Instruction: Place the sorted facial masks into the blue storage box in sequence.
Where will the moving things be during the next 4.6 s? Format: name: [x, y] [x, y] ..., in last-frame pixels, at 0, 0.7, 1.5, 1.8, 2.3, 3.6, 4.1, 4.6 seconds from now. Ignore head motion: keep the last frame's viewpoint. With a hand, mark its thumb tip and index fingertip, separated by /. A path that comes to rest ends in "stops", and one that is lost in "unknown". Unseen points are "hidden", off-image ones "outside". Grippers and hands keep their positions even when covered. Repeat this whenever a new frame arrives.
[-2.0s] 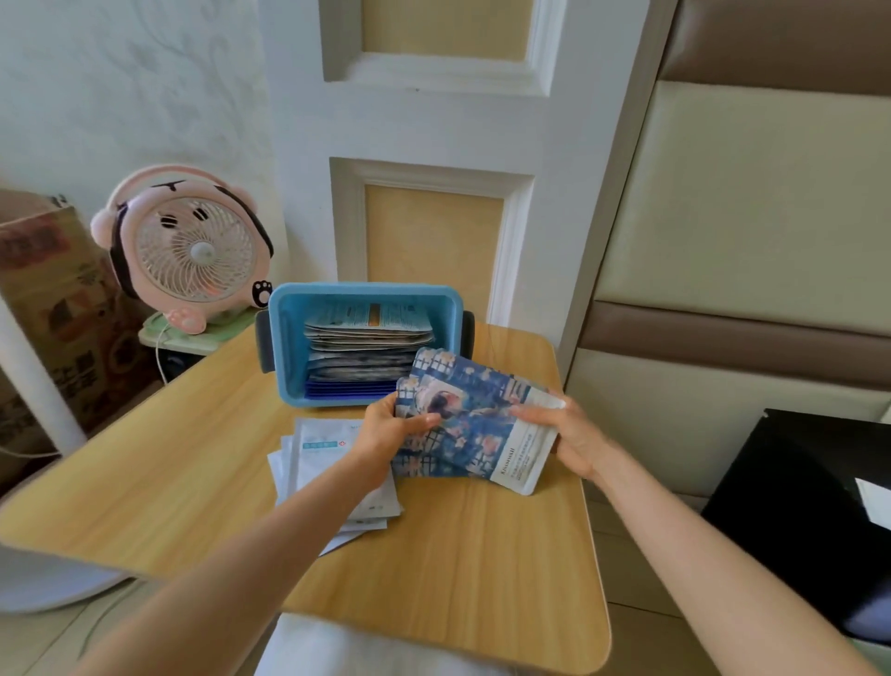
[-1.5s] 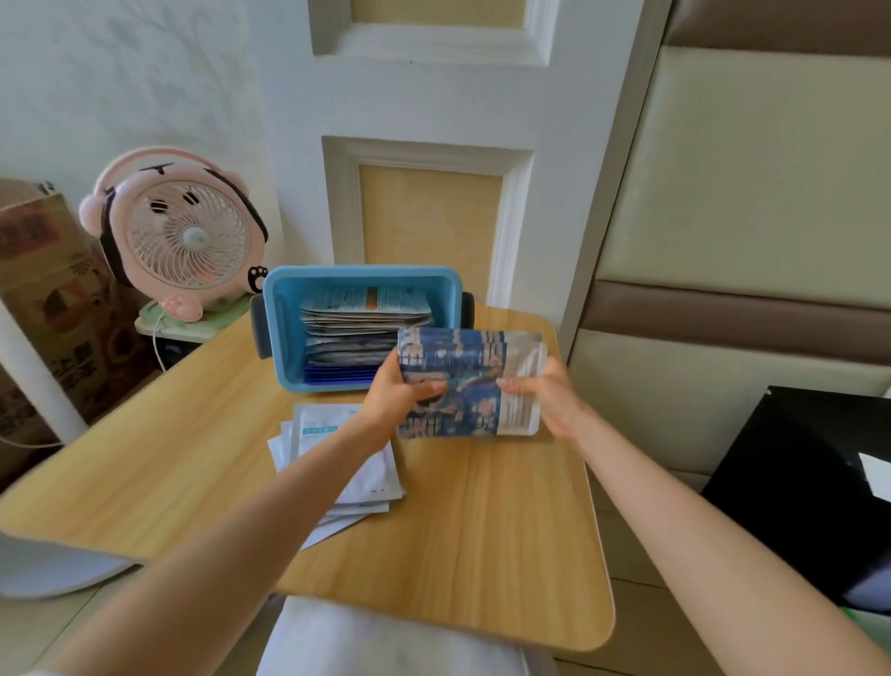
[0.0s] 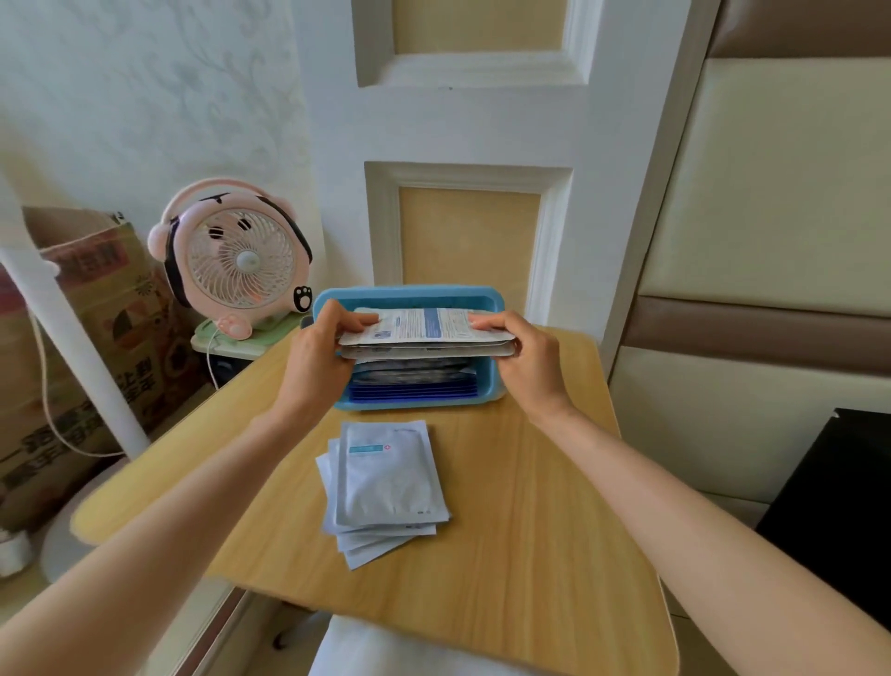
stack of blue patterned mask packets: [426, 332] [416, 314] stops
stack of white mask packets: [386, 485] [386, 485] [381, 487] [400, 480] [413, 446] [445, 428] [447, 438] [444, 343]
left hand: [347, 354]/[351, 334] [380, 325]/[380, 308] [360, 453]/[343, 447] [383, 476]/[361, 458] [393, 450]/[385, 418] [422, 461]/[405, 411] [424, 459]/[413, 417] [385, 358]/[394, 331]
right hand: [489, 345]/[477, 325] [461, 323]/[453, 311] [401, 434]/[404, 424] [392, 477]/[394, 462] [452, 439]/[450, 415] [466, 448]/[479, 409] [473, 447]/[484, 416] [488, 348]/[488, 329]

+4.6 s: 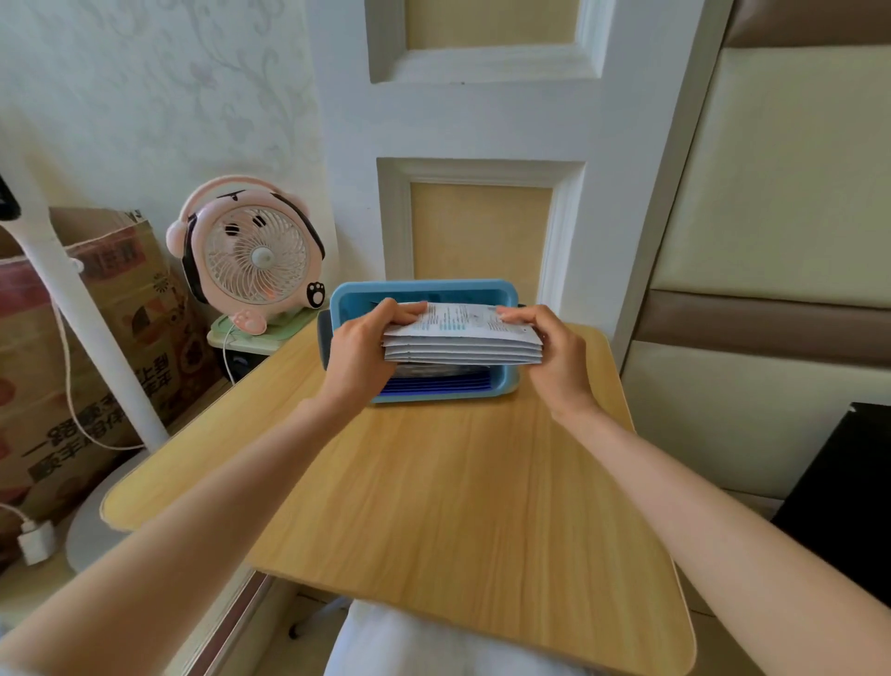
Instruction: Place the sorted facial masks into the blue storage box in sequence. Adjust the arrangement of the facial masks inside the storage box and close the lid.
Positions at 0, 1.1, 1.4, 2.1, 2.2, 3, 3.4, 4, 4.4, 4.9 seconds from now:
stack of blue patterned mask packets: [430, 309] [430, 309] [430, 309] hidden hidden hidden hidden hidden [423, 323] [450, 388]
stack of white mask packets: [461, 334] [474, 343] [521, 313] [429, 312] [426, 308] [423, 314] [419, 312] [421, 278] [421, 309] [448, 368]
blue plastic storage box: [423, 343] [423, 343] [423, 343] [423, 343] [423, 343] [423, 343] [425, 337] [430, 315] [451, 361] [459, 434]
left hand: [402, 350]/[411, 323] [425, 351]/[433, 323] [449, 319]/[421, 292] [438, 362]/[415, 311] [436, 358]/[410, 311] [389, 321]/[318, 288] [372, 341]/[351, 325] [350, 282]/[343, 297] [341, 335]/[338, 348] [338, 396]/[333, 408]
right hand: [504, 340]/[504, 321] [505, 354]/[500, 328] [545, 336]/[546, 325] [461, 320]/[453, 302] [457, 312]/[446, 295] [479, 315]/[471, 296] [466, 308]/[458, 296] [458, 274]/[465, 269] [461, 270]/[500, 298] [529, 349]/[528, 337]

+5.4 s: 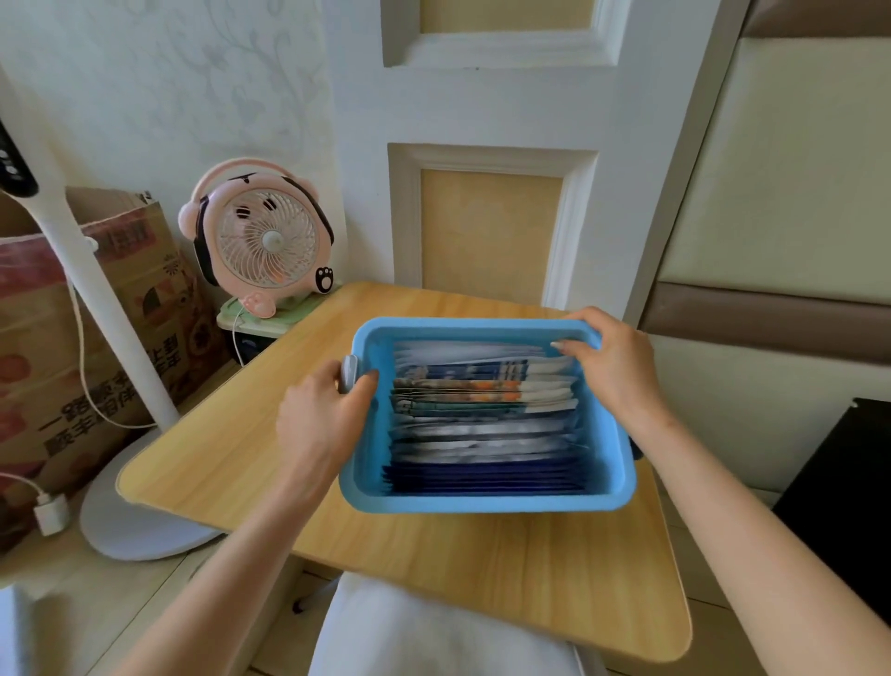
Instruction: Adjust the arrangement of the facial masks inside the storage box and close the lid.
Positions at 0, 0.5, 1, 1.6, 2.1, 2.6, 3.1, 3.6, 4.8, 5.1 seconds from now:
stack of blue patterned mask packets: [479, 371] [477, 373] [477, 381] [477, 381] [533, 447] [461, 464] [509, 403] [520, 398] [513, 338] [509, 381]
stack of white mask packets: [476, 353] [475, 361] [473, 367] [472, 374] [551, 446] [473, 480] [530, 405] [537, 398] [528, 346] [526, 386]
blue plastic storage box: [486, 415] [487, 424] [484, 440] [488, 439] [487, 473] [440, 454] [467, 373] stops
left hand: [372, 371]/[366, 386] [374, 378]/[362, 394] [481, 413]/[467, 354] [556, 515]/[576, 472] [380, 485]/[419, 486] [359, 391]/[340, 408] [374, 369]/[361, 397] [424, 398]/[413, 361] [499, 430]/[524, 366] [422, 290]/[415, 247]
right hand: [557, 338]/[559, 328] [572, 354]/[610, 376] [499, 402]/[496, 354] [473, 362]/[459, 349] [459, 366]/[439, 333] [507, 373]/[530, 378] [487, 251]/[507, 246] [448, 268]/[468, 255] [457, 253]/[463, 245] [456, 254]/[460, 245]

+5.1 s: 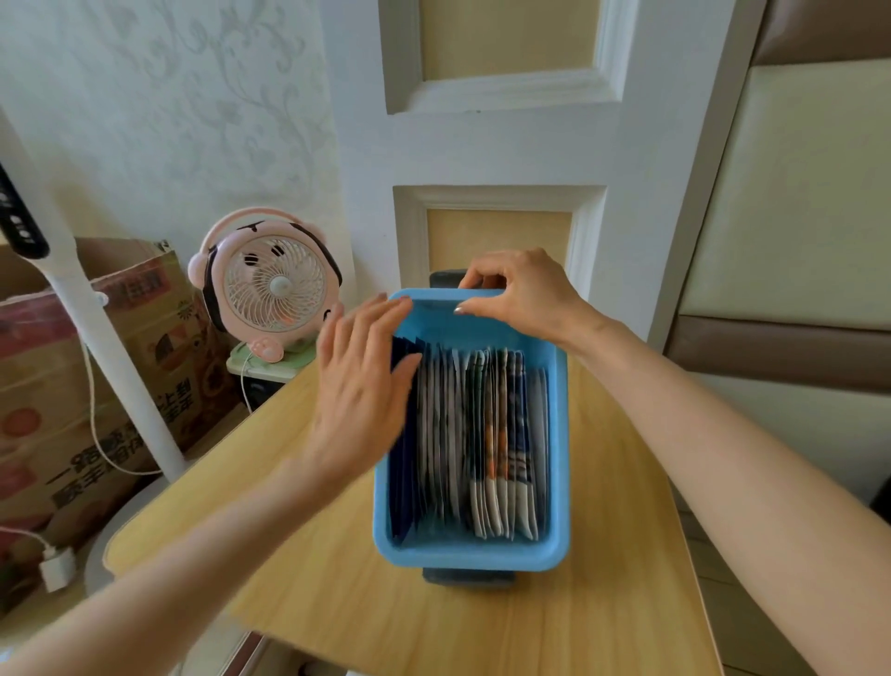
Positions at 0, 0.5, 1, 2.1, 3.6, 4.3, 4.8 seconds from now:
left hand: [416, 351]/[409, 304] [432, 380]/[430, 331] [424, 382]/[372, 297] [429, 495]/[395, 452] [530, 464]/[517, 388] [424, 341]/[461, 340] [497, 347]/[452, 366]

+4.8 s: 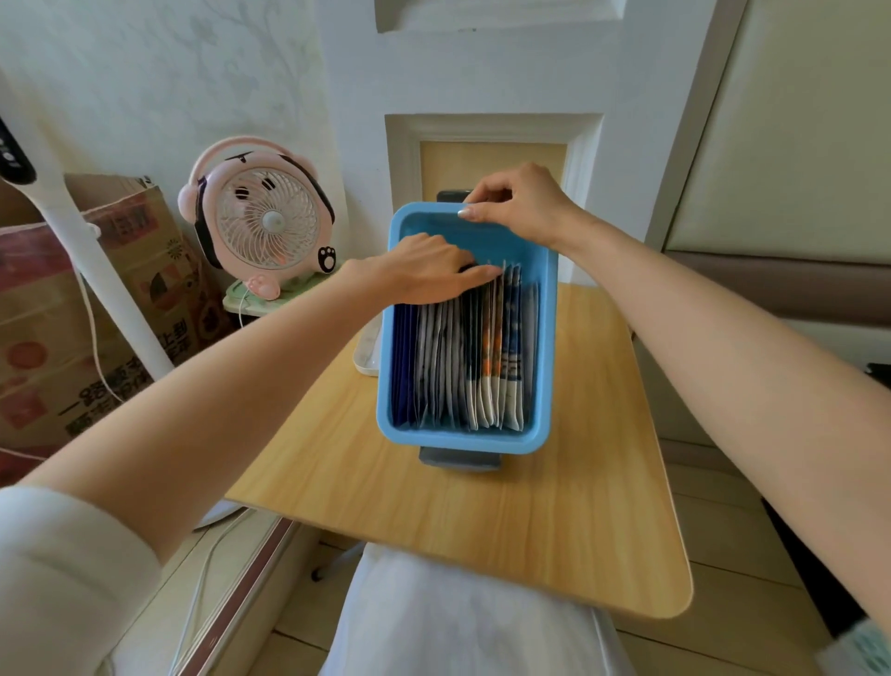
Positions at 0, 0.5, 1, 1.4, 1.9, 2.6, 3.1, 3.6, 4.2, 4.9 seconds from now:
stack of blue patterned mask packets: [512, 348] [511, 355] [514, 370] [514, 369] [513, 369] [514, 357] [508, 340] [503, 347] [462, 405] [460, 425]
stack of white mask packets: [530, 351] [529, 356] [530, 367] [530, 365] [529, 365] [532, 358] [528, 349] [527, 351] [464, 421] [469, 434]
blue plastic storage box: [468, 330] [467, 330] [469, 333] [468, 335] [468, 333] [469, 333] [467, 333] [468, 335] [479, 398] [490, 406]
left hand: [494, 266]/[451, 286] [517, 263]/[487, 279] [529, 270]/[503, 291] [525, 270]/[503, 291] [530, 266]/[513, 286] [474, 232]/[466, 228] [504, 347]/[452, 297] [396, 342]/[382, 330] [440, 319]/[432, 329] [505, 371]/[470, 332]
right hand: [457, 214]/[459, 212] [460, 209]/[462, 208] [461, 211]/[461, 210] [461, 212]/[461, 211] [461, 211]/[461, 211] [463, 213]/[461, 212] [460, 214]/[460, 212] [467, 213]/[469, 212] [577, 365]/[614, 372] [463, 318]/[469, 339]

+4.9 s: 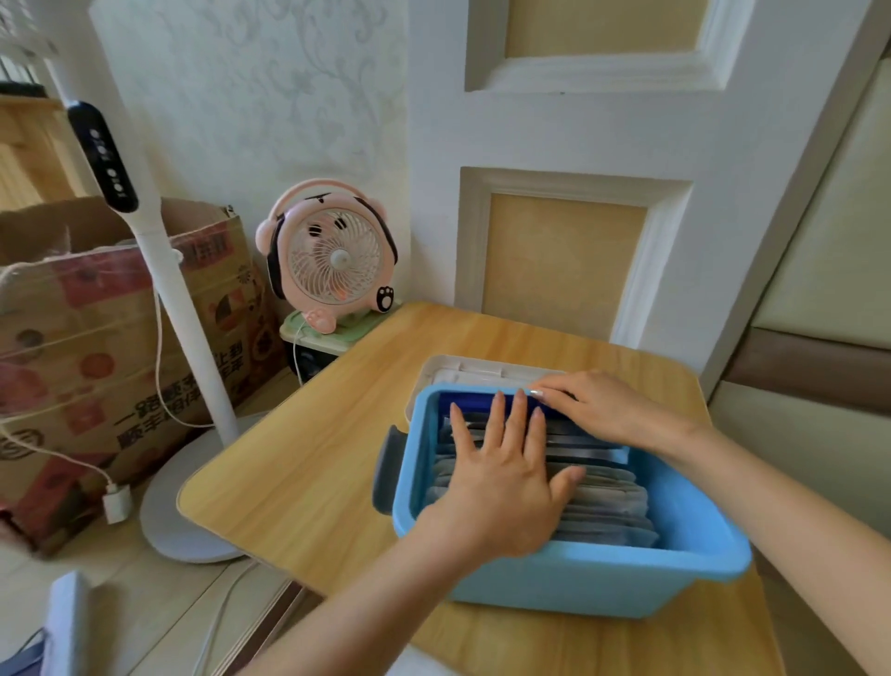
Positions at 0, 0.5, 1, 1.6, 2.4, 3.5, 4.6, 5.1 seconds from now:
left hand: [592, 474]/[543, 410] [420, 353]/[422, 352] [436, 387]/[453, 393] [437, 401]/[445, 377] [430, 403]/[441, 377] [425, 406]/[438, 379] stops
right hand: [533, 390]/[536, 412] [549, 373]/[539, 368] [518, 429]/[516, 428] [523, 430]/[516, 439] [520, 441]/[520, 443] [509, 460]/[506, 449] [509, 457]/[535, 472] [520, 441]/[514, 436]

